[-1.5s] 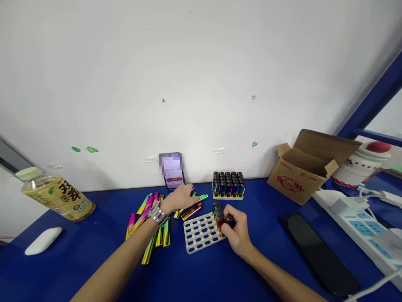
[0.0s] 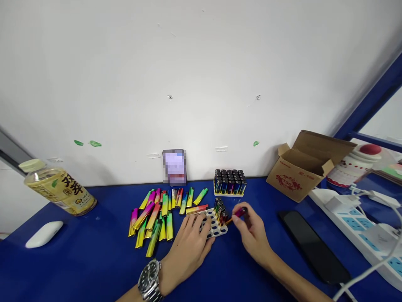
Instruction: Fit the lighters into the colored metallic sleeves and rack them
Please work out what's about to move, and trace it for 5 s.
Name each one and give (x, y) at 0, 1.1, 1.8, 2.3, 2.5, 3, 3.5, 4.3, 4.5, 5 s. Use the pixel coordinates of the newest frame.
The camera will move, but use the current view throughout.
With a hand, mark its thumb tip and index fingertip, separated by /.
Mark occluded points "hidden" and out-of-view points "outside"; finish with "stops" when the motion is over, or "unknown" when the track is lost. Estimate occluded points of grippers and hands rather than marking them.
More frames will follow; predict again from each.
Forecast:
white perforated lighter tray: (214, 224) (208, 226) (213, 226) (217, 228) (216, 231) (211, 237) stops
red and gold lighter: (235, 216) (230, 218) (229, 215) (241, 220) (242, 219) (212, 201) (191, 198) (198, 212) (196, 214) (200, 211)
magenta and gold lighter: (241, 212) hidden hidden hidden hidden hidden hidden (201, 198) (203, 199) (209, 201)
green and gold lighter: hidden hidden hidden hidden hidden hidden (187, 223) (186, 234) stops
blue and gold lighter: hidden hidden hidden hidden hidden (185, 201) (181, 209) (176, 223) stops
left hand: (212, 237)/(213, 220) (210, 238)/(214, 220) (211, 238)/(216, 223) (215, 219)/(215, 207) (222, 210)/(224, 210) (189, 204)/(184, 215) (180, 209)/(175, 217) (165, 171)/(167, 173) (159, 186)/(159, 189) (137, 202)/(138, 205)
right hand: (236, 215)/(234, 216) (218, 215)/(221, 220) (217, 210)/(222, 212) (228, 211)/(229, 213) (227, 212)/(228, 213) (202, 203)/(214, 210) (185, 201)/(194, 207) (195, 201)/(204, 210) (196, 199)/(204, 208) (212, 203)/(212, 203)

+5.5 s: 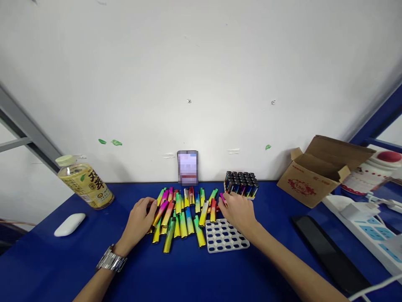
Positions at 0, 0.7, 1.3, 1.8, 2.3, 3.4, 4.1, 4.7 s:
red and gold lighter: (213, 211) (220, 203) (232, 204) (234, 210) (232, 213) (213, 215) (211, 217) (210, 218)
left hand: (157, 200)/(157, 204) (159, 204)/(160, 206) (160, 204)/(161, 207) (160, 204)/(161, 206) (161, 204)/(161, 207) (161, 204)/(161, 208) (207, 253)/(208, 239) (190, 240)/(193, 246)
right hand: (222, 198)/(224, 204) (219, 206)/(227, 209) (232, 194)/(227, 204) (233, 192)/(232, 216) (228, 198)/(232, 220) (214, 210)/(209, 209) (210, 215)/(205, 217) (214, 209)/(207, 217)

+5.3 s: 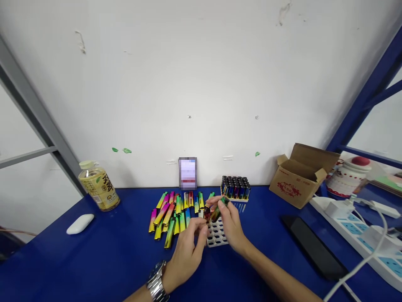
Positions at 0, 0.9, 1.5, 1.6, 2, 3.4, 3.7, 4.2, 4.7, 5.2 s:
green and gold lighter: (219, 209) (229, 211) (221, 211) (215, 212) (210, 219) (210, 221) (210, 221) (210, 221) (210, 221) hidden
silver and gold lighter: (201, 214) (201, 214) (203, 216) (201, 216) (199, 228) (233, 211) (232, 212) (229, 212) (219, 217) (211, 225)
blue and gold lighter: (188, 217) (188, 217) (188, 217) (188, 217) (188, 217) (199, 227) (200, 230) (200, 233) (196, 231) (195, 232)
left hand: (206, 228)/(208, 229) (211, 250)/(213, 244) (202, 237)/(208, 224) (203, 237)/(207, 226) (199, 236)/(199, 235) (201, 243)/(204, 238) (197, 239)/(202, 229) (197, 241)/(199, 238) (193, 238)/(196, 234) (197, 236)/(198, 225)
right hand: (219, 200)/(211, 204) (228, 201)/(229, 216) (220, 204)/(218, 205) (220, 207)/(216, 210) (212, 216)/(216, 227) (230, 205)/(234, 222) (229, 206)/(231, 223) (227, 208)/(230, 224) (217, 213)/(215, 216) (215, 220)/(214, 222)

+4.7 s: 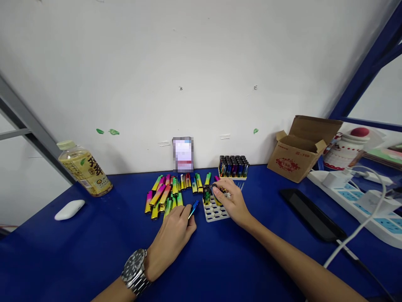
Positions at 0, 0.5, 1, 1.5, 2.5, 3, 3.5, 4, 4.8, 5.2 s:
silver and gold lighter: (216, 194) (209, 201) (209, 201) (209, 201) (209, 201) (209, 201) (209, 201) hidden hidden hidden
blue and gold lighter: (193, 209) (192, 209) (196, 209) (236, 179) (230, 192) (228, 193) (221, 185) (212, 201) (212, 203) (212, 204)
green and gold lighter: (180, 200) (180, 200) (180, 200) (184, 203) (194, 210) (194, 211) (193, 212) (193, 212) (209, 210) (233, 184)
left hand: (190, 215)/(193, 212) (194, 211)/(195, 202) (196, 215)/(198, 203) (191, 209)/(190, 197) (194, 217)/(196, 205) (194, 216)/(195, 214) (194, 216)/(195, 213) (192, 215)/(192, 220) (200, 224)/(202, 209) (195, 215)/(193, 203)
right hand: (214, 188)/(212, 191) (212, 195)/(211, 197) (211, 202)/(213, 194) (238, 177)/(237, 174) (227, 182)/(228, 197) (226, 183)/(227, 197) (220, 182)/(219, 187) (217, 197)/(213, 204) (207, 208)/(203, 199) (234, 173)/(230, 187)

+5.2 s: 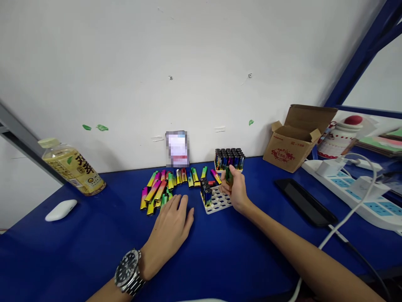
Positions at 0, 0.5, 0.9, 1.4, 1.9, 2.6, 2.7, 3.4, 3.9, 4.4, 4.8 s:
green and gold lighter: (229, 176) (226, 183) (225, 183) (217, 178) (211, 200) (207, 203) (207, 203) (201, 200) stops
green and gold lighter: (163, 201) (167, 201) (170, 201) (174, 200) (177, 199) (183, 198) (183, 194) (173, 202) (173, 201) (174, 202) (180, 212)
left hand: (191, 208)/(189, 197) (185, 205)/(183, 197) (186, 206)/(184, 199) (172, 210)/(183, 196) (178, 208)/(185, 196) (187, 199)/(188, 191) (184, 196)/(185, 188) (182, 194)/(175, 217) (180, 199)/(174, 218) (180, 201)/(175, 218) (195, 212)/(183, 221)
right hand: (229, 165)/(226, 179) (225, 176)/(226, 190) (223, 176)/(226, 191) (216, 172)/(212, 175) (214, 192)/(214, 202) (209, 200)/(221, 207) (210, 202)/(213, 197) (208, 204)/(201, 194) (209, 204)/(202, 194) (208, 203)/(202, 194) (208, 203)/(212, 196)

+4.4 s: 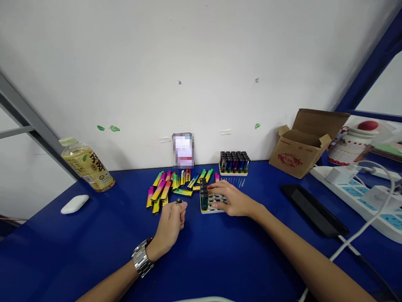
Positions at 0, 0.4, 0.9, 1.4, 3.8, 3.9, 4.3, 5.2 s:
green and gold lighter: (179, 202) (185, 213) (196, 210) (215, 183) (210, 188) stops
red and gold lighter: (165, 190) (165, 190) (165, 190) hidden hidden (178, 205) (181, 210) (216, 184)
magenta and gold lighter: (158, 191) (158, 191) (158, 191) (158, 191) (158, 191) (158, 191) (158, 191) (165, 185)
left hand: (184, 202)/(179, 218) (199, 213)/(187, 222) (201, 223)/(197, 200) (171, 194)/(172, 181) unknown
right hand: (212, 205)/(206, 196) (212, 205)/(216, 198) (202, 212)/(199, 209) (217, 181)/(214, 181) (213, 190)/(213, 192) (213, 190)/(213, 192) (209, 200)/(212, 197) (220, 183)/(217, 183)

